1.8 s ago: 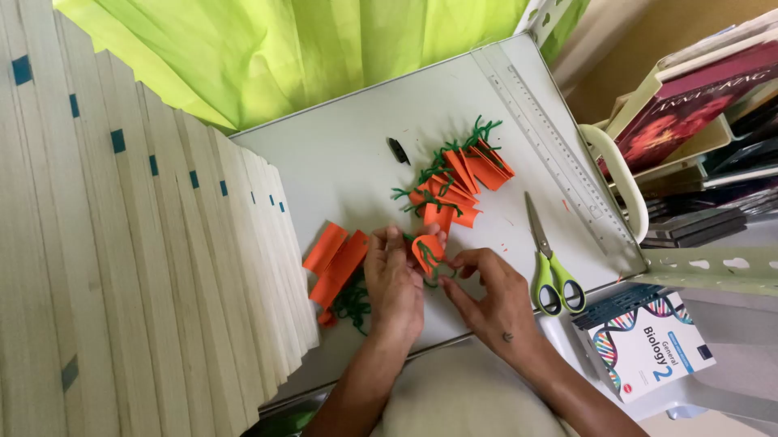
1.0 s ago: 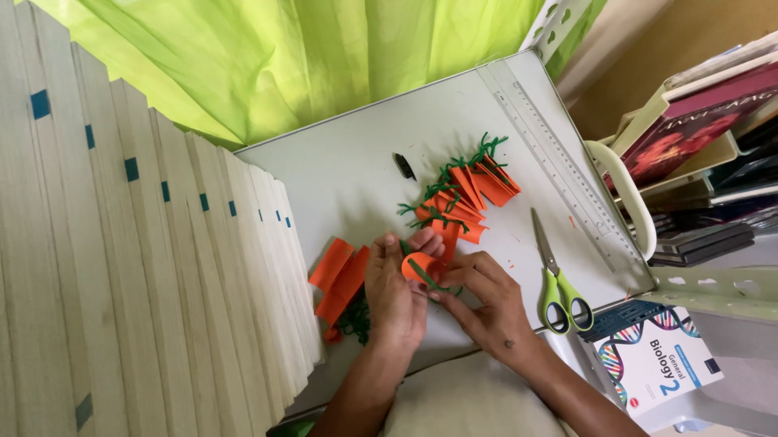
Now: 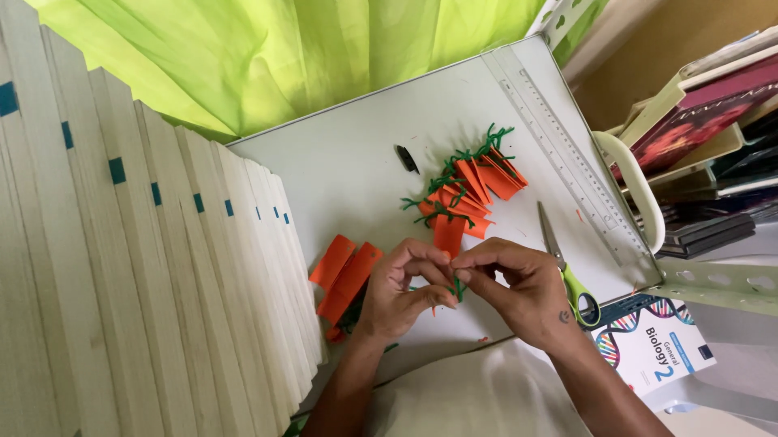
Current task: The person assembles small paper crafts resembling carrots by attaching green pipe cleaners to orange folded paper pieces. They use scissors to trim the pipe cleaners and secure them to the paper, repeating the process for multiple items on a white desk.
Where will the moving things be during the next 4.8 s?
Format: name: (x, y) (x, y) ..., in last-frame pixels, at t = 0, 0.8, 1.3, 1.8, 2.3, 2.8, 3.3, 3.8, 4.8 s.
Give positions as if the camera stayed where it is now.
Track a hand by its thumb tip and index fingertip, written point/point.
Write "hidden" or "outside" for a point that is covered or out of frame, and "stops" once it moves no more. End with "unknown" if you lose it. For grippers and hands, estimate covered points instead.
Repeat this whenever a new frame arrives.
folded orange paper piece: (434, 308) (419, 281) (425, 284) (431, 287) (428, 286) (424, 285) (420, 281) (413, 282) (443, 284)
short green yarn piece: (458, 286) (431, 262) (433, 260) (430, 260) (428, 265) (433, 271) (435, 270) (433, 277) (448, 251)
left hand: (451, 294)/(441, 263) (421, 246)/(418, 250) (422, 245)/(419, 247) (415, 243)/(413, 244) (416, 244)/(411, 224) (419, 245)/(415, 228) (418, 244)/(411, 229) (415, 241)/(409, 229) (430, 252)/(432, 244)
right hand: (464, 277)/(459, 267) (443, 277)/(449, 255) (446, 275)/(446, 259) (441, 277)/(449, 271) (440, 275)/(443, 262) (440, 280)/(444, 270) (439, 275)/(444, 262) (451, 283)/(442, 272) (466, 264)/(463, 251)

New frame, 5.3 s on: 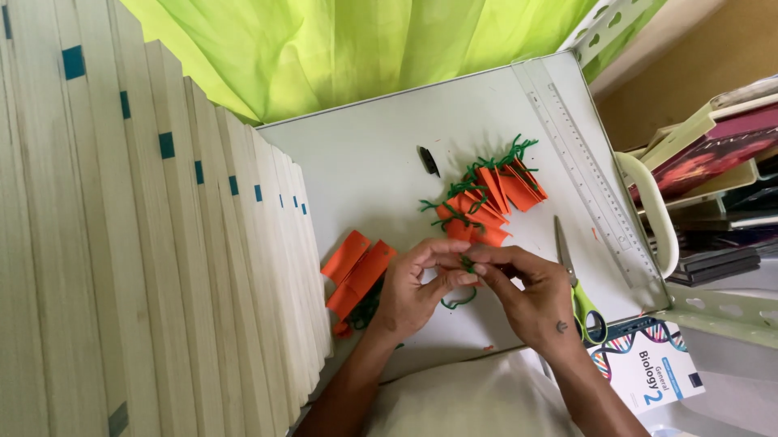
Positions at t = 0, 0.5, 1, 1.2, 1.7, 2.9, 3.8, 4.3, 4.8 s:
folded orange paper piece: (467, 290) (475, 288) (483, 286) (480, 286) (474, 284) (478, 258) (464, 286) (475, 279) (464, 315)
short green yarn piece: (467, 263) (474, 272) (481, 274) (484, 276) (480, 268) (477, 266) (473, 274) (490, 267) (488, 270)
left hand: (468, 275)/(465, 248) (473, 284)/(467, 270) (474, 280)/(474, 266) (469, 279)/(471, 269) (472, 271)/(470, 254) (473, 272)/(468, 267) (451, 260)/(449, 260) (461, 265)/(457, 265) (482, 276)/(479, 273)
right hand: (480, 269)/(476, 255) (486, 268)/(487, 263) (487, 266)/(487, 258) (494, 287)/(484, 264) (490, 274)/(489, 261) (487, 276)/(491, 265) (500, 280)/(499, 278) (531, 265)/(530, 264) (508, 269)/(507, 266)

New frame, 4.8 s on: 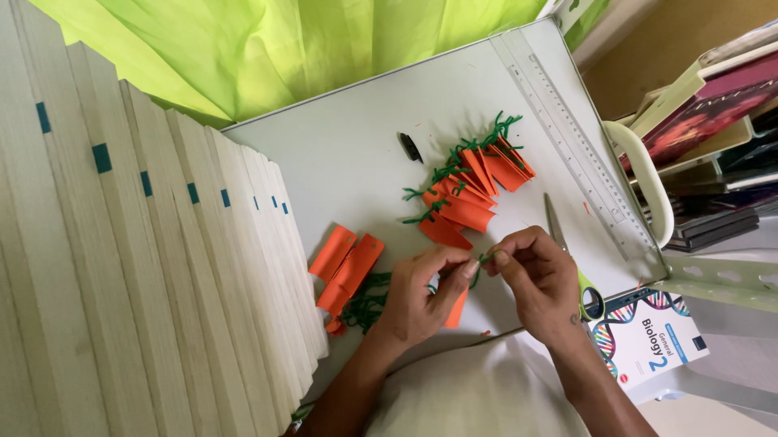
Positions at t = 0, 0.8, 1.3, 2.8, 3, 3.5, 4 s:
green-handled scissors: (565, 252) (567, 262) (547, 272) (503, 326) (512, 322) (504, 309) (505, 303)
folded orange paper piece: (457, 308) (457, 302) (455, 307) (458, 278) (460, 278) stops
short green yarn piece: (480, 260) (487, 255) (482, 255) (446, 224) stops
left hand: (473, 267)/(470, 264) (470, 263)/(466, 261) (467, 263)/(465, 263) (437, 245)/(434, 242) (439, 245)/(437, 240) (439, 242)/(439, 236) (446, 243)/(444, 238)
right hand: (501, 256)/(500, 253) (563, 314)/(585, 262) (565, 325)/(579, 265) (534, 363)/(474, 342) (539, 358)/(479, 343) stops

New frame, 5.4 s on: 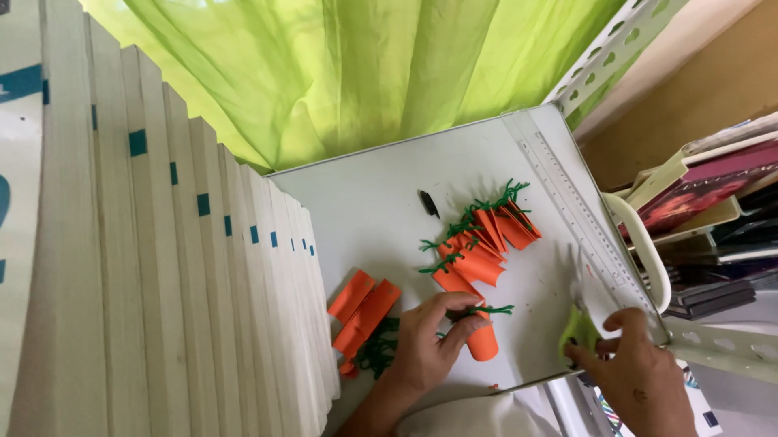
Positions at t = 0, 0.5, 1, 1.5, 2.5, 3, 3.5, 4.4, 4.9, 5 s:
green-handled scissors: (579, 303) (563, 305) stops
folded orange paper piece: (481, 337) (490, 359) (508, 352) (494, 281) (474, 267) stops
folded orange paper piece: hidden hidden (371, 310) (371, 310) (392, 307) (411, 322) (429, 347) (462, 347) (491, 343) (490, 344)
short green yarn piece: (489, 311) (489, 315) (491, 317) (476, 273) (441, 260) stops
tangled bundle of green yarn: (379, 348) (379, 348) (379, 348) (379, 348) (379, 348) (379, 348) (408, 379) (384, 369) (404, 374) (406, 371)
left hand: (483, 320)/(474, 300) (493, 341)/(479, 329) (486, 331)/(475, 324) (440, 313)/(434, 299) (385, 306)/(376, 298) (407, 324)/(397, 322) (430, 336)/(420, 335) (462, 339)/(455, 335) (481, 353)/(482, 319) (483, 353)/(486, 320)
right hand: (573, 349)/(615, 328) (492, 332)/(493, 321) (499, 315)/(501, 304) (501, 302)/(504, 295) (458, 360)/(457, 344) (460, 365)/(458, 342) (480, 380)/(485, 376) (501, 344)/(498, 333) stops

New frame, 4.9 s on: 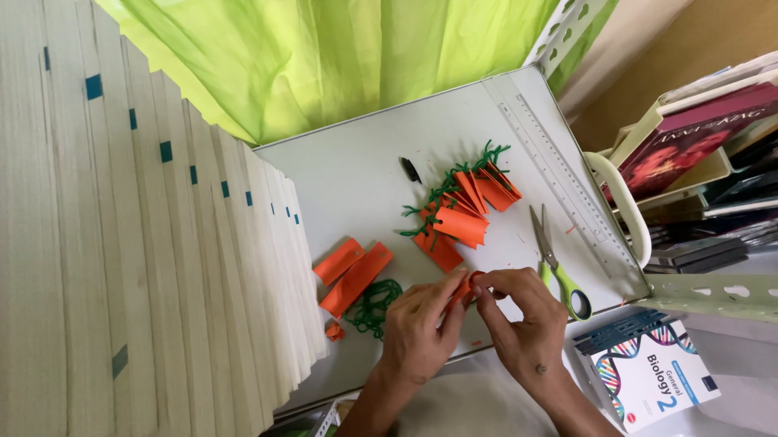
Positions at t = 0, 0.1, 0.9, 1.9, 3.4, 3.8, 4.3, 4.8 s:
folded orange paper piece: (468, 288) (468, 289) (474, 296) (480, 300) (461, 285) (422, 276) (414, 272) (428, 267)
short green yarn piece: hidden hidden hidden hidden (452, 272) (422, 267) (422, 272) (425, 281)
left hand: (461, 300)/(459, 266) (464, 300)/(464, 267) (471, 299)/(468, 265) (469, 287)/(469, 270) (421, 266)/(425, 262) (394, 242)/(405, 245) (392, 249)/(397, 245) (412, 247)/(410, 243)
right hand: (481, 289)/(481, 278) (481, 287)/(483, 277) (481, 288)/(485, 278) (481, 289)/(486, 276) (491, 288)/(483, 271) (451, 298)/(458, 270) (431, 293)/(442, 283) (541, 308)/(570, 266)

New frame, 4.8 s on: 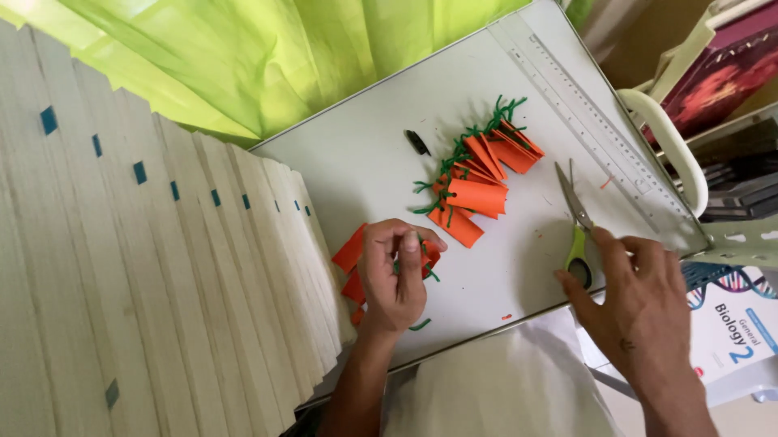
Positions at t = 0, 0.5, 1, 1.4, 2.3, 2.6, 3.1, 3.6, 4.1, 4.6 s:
green-handled scissors: (583, 223) (571, 229) (544, 309) (491, 323) (491, 327) (488, 324) (487, 322) (546, 285) (540, 261) (494, 233)
folded orange paper piece: (429, 255) (437, 247) (448, 241) (436, 245) (425, 267) (427, 270) (429, 263) (419, 260) (430, 250) (435, 249)
tangled bundle of green yarn: hidden hidden hidden (417, 271) (463, 282) (449, 300) stops
short green yarn piece: (429, 269) (435, 251) (443, 257) (428, 235) (431, 246) (436, 247) (434, 250) (425, 249) (434, 240) (434, 235)
left hand: (411, 236)/(409, 231) (414, 226)/(413, 220) (437, 225)/(432, 216) (418, 226)/(414, 219) (420, 225)/(427, 224) (423, 230)/(430, 230) (423, 227)/(430, 226) (409, 221)/(417, 218) (411, 209)/(416, 210) (415, 210)/(422, 211)
right hand: (562, 280)/(590, 232) (570, 282)/(599, 237) (569, 356)/(553, 294) (534, 377)/(514, 314) (534, 392)/(485, 332) (537, 386)/(488, 330) (524, 379)/(488, 326) (552, 334)/(565, 286) (565, 304)/(572, 278) (453, 266)/(449, 251)

